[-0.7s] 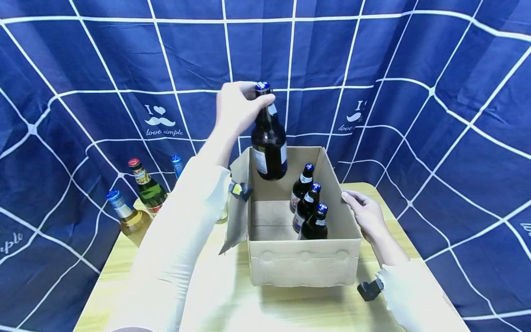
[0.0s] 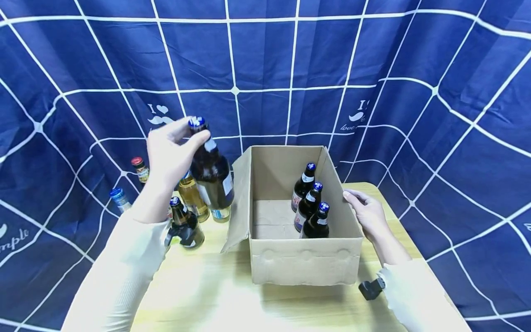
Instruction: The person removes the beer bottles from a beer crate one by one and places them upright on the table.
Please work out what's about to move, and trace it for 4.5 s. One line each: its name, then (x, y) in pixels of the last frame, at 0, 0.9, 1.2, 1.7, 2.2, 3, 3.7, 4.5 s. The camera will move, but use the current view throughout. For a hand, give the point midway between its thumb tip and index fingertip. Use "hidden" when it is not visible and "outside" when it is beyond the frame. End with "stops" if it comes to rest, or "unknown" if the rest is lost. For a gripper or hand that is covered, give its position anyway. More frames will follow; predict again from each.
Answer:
dark brown beer bottle with blue cap: (212, 172) (213, 224) (215, 225) (215, 225) (213, 221) stops
left hand: (211, 125) (216, 199) (219, 202) (219, 199) (249, 133) (329, 172) (330, 211) (327, 219)

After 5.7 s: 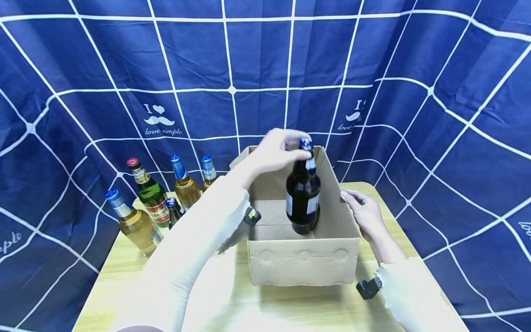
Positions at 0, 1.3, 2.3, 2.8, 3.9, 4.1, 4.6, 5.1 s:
dark brown beer bottle with blue cap: (304, 189) (150, 229) (128, 266) stops
left hand: (320, 148) (141, 195) (118, 246) (115, 238) (280, 142) (300, 148) (321, 174) (324, 192)

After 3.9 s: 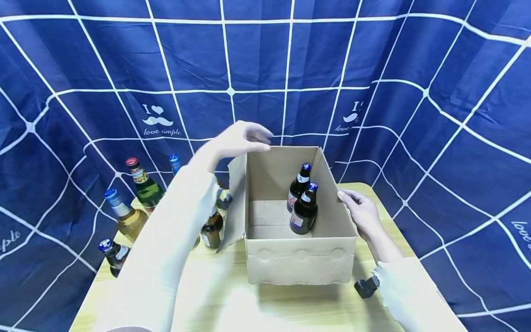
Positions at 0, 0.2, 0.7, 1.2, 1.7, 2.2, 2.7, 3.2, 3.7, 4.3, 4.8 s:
dark brown beer bottle with blue cap: (304, 211) (304, 211) (304, 211) (304, 210) (303, 214) (301, 214) (300, 213) (300, 183) (271, 156) (186, 195) (170, 248)
left hand: (278, 142) (298, 148) (319, 174) (321, 192) (319, 203) (318, 203) (317, 193) (317, 156) (278, 102) (177, 148) (168, 218)

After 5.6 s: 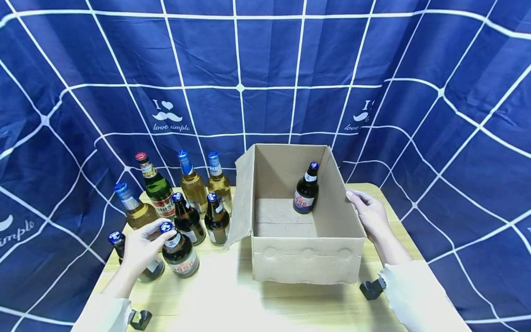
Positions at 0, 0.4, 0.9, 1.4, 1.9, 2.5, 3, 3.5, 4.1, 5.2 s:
dark brown beer bottle with blue cap: (306, 190) (306, 190) (306, 190) (306, 190) (306, 190) (309, 189) (309, 189) (307, 192) (303, 192) (286, 146)
left hand: (178, 228) (176, 232) (191, 183) (251, 125) (305, 132) (327, 161) (327, 168) (322, 180) (314, 181) (299, 103)

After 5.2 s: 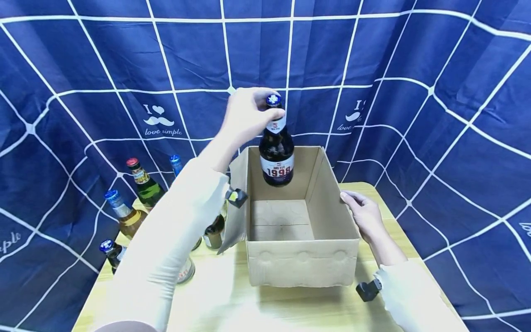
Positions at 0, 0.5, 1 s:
dark brown beer bottle with blue cap: (276, 148) (217, 144) (193, 221)
left hand: (289, 104) (215, 87) (193, 185)

